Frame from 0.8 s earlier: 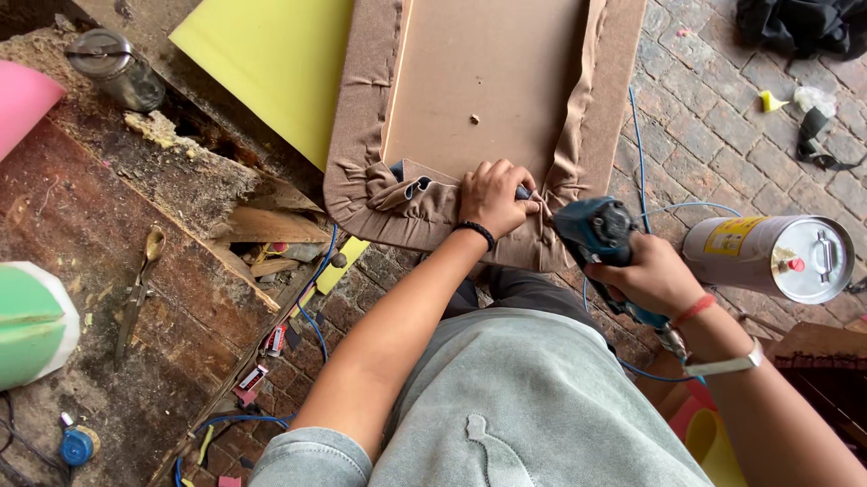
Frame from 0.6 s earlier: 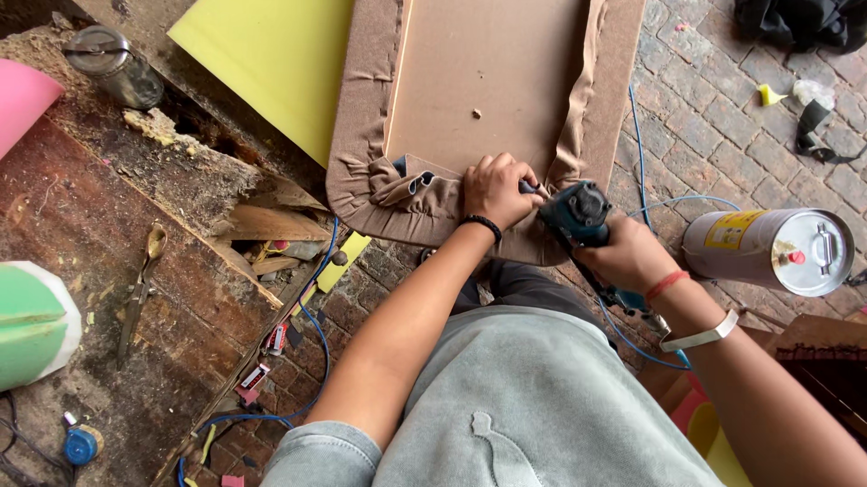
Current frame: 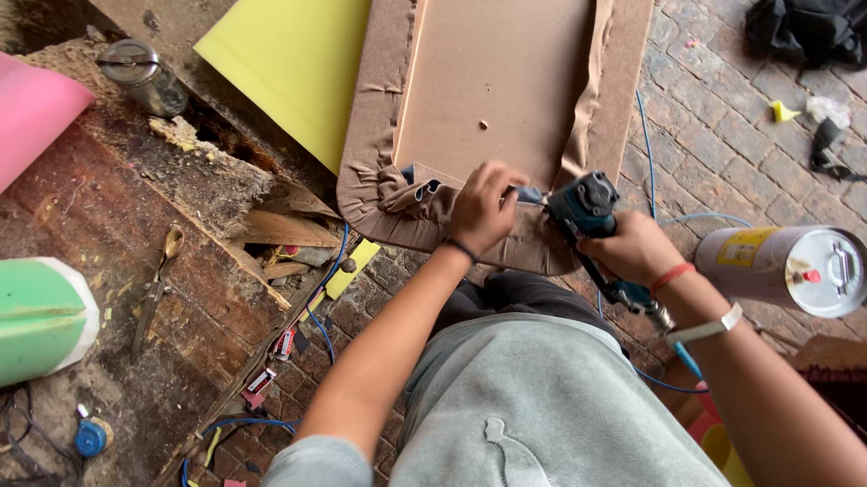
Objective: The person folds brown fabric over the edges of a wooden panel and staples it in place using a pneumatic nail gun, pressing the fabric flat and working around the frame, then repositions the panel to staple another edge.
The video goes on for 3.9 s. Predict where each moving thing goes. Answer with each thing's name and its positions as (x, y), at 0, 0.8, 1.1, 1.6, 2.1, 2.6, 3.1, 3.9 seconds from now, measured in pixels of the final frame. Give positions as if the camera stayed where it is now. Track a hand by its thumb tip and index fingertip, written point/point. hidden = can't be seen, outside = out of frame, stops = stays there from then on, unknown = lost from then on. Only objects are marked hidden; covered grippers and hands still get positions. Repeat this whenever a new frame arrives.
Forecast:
blue pneumatic staple gun with hose: (589, 223) (527, 236) (459, 228) (444, 222) (457, 228) (469, 241) (559, 270) (505, 253)
brown upholstery fabric: (447, 221) (443, 218) (413, 228) (404, 227) (419, 238) (426, 245) (472, 248) (443, 247)
left hand: (513, 198)/(519, 184) (414, 189)/(399, 153) (429, 195)/(415, 166) (430, 154)/(425, 148) (405, 148)/(414, 141) (409, 154)/(413, 145) (454, 237)/(475, 232) (420, 173)/(438, 158)
right hand: (581, 244)/(599, 261) (510, 262)/(524, 272) (448, 252)/(461, 263) (430, 245)/(437, 260) (439, 249)/(446, 265) (453, 265)/(458, 280) (535, 295)/(538, 314) (480, 277)/(494, 288)

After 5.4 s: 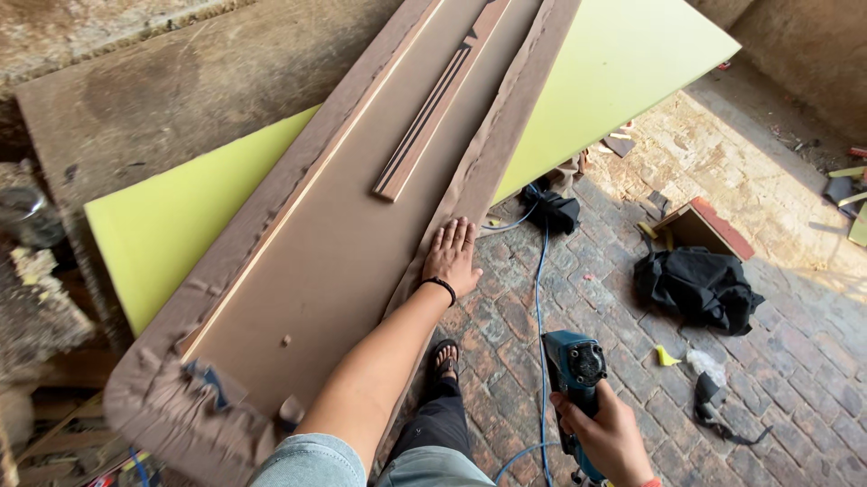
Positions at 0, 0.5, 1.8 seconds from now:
blue pneumatic staple gun with hose: (577, 379) (597, 232) (492, 36)
brown upholstery fabric: (467, 196) (467, 196) (457, 160)
left hand: (479, 268)/(467, 220) (508, 191)/(490, 147) (502, 122)/(471, 110)
right hand: (556, 397)/(567, 399) (580, 246)/(594, 250) (484, 42)/(497, 45)

